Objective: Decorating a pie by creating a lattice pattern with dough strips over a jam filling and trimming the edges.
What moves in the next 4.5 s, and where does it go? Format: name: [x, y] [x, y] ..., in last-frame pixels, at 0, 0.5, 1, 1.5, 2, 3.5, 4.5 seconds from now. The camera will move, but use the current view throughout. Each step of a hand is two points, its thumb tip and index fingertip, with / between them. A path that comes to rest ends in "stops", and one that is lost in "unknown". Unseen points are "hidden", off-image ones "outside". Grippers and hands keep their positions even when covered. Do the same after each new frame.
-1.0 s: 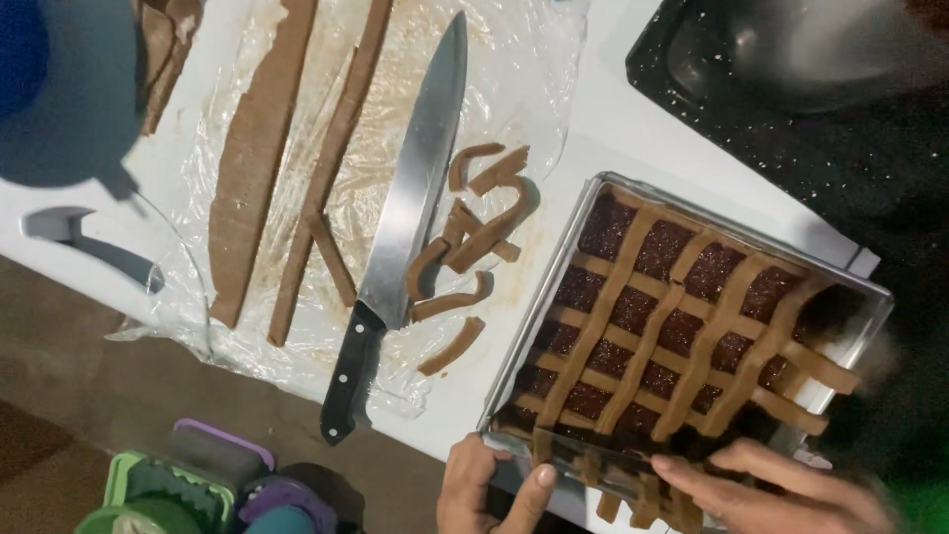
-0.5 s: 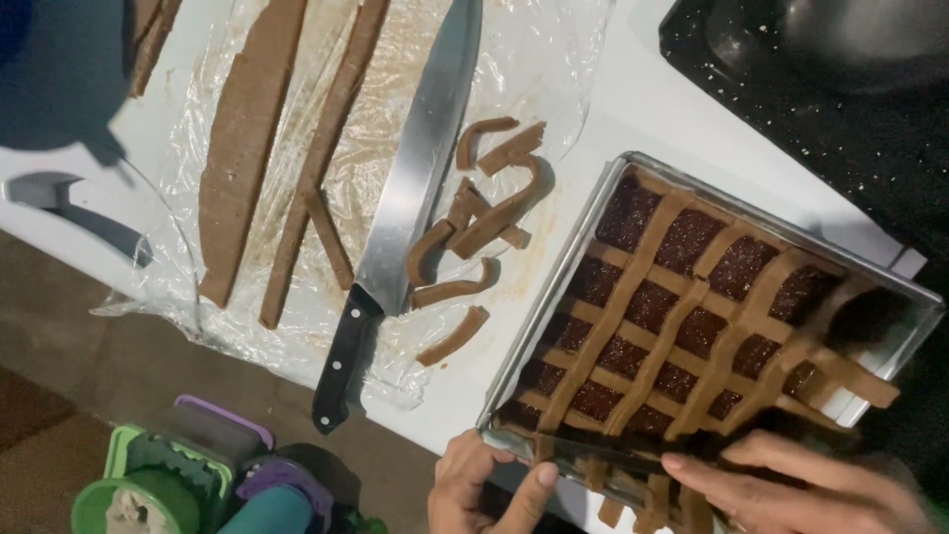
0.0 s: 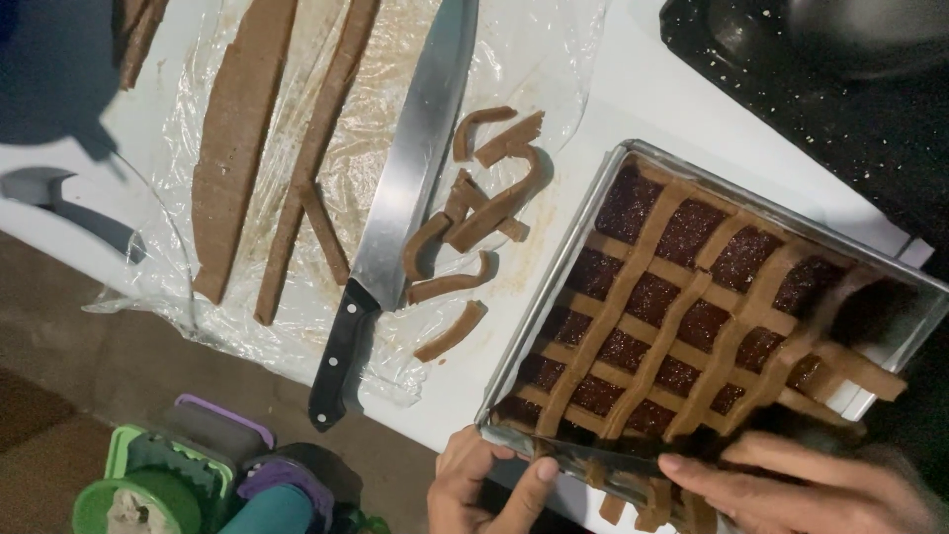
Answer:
small knife with blue handle: [660, 467] [667, 460] [696, 504] [690, 490] [691, 497] [730, 505] outside
short dough strip piece: [543, 451] [515, 480] [421, 293] stops
tiny dough strip piece: [596, 472] [596, 472] [596, 472] [596, 472] [595, 482] [490, 303] [494, 305]
left hand: [550, 460]/[534, 454] [507, 489]/[493, 486] [488, 488]/[489, 463] [587, 504]/[556, 476] [590, 506]/[564, 479] [481, 373]/[500, 329] [646, 533]/[620, 496]
right hand: [722, 527]/[691, 479] outside/[717, 462] outside/[733, 510] outside/[753, 490] outside/[733, 504] outside/[782, 524] outside

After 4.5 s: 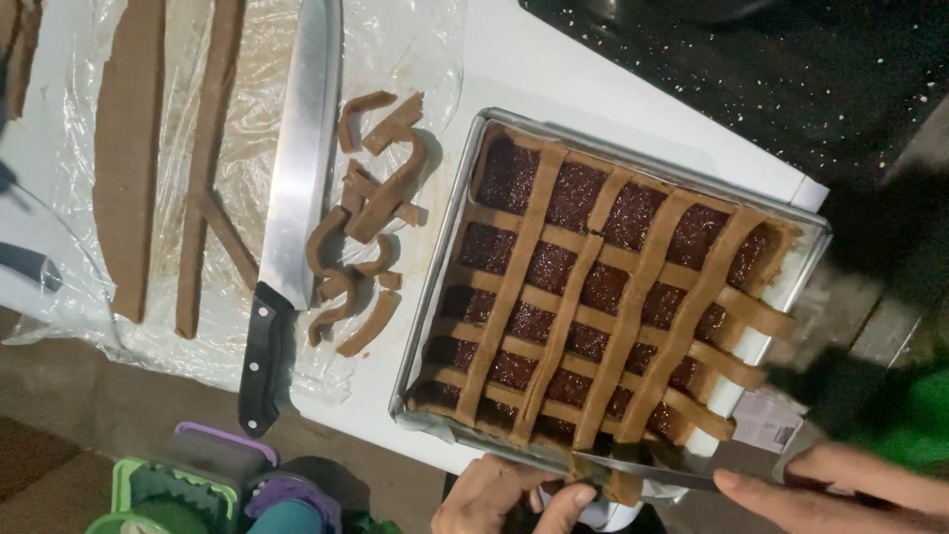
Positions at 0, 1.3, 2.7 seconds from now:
small knife with blue handle: [694, 481] [691, 493] [706, 445]
dough strip end: [584, 472] [583, 477] [374, 472]
left hand: [578, 484]/[558, 452] [576, 476]/[559, 467] [325, 475]/[312, 470]
right hand: [795, 514]/[755, 475] outside/[740, 498] [759, 485]/[751, 463]

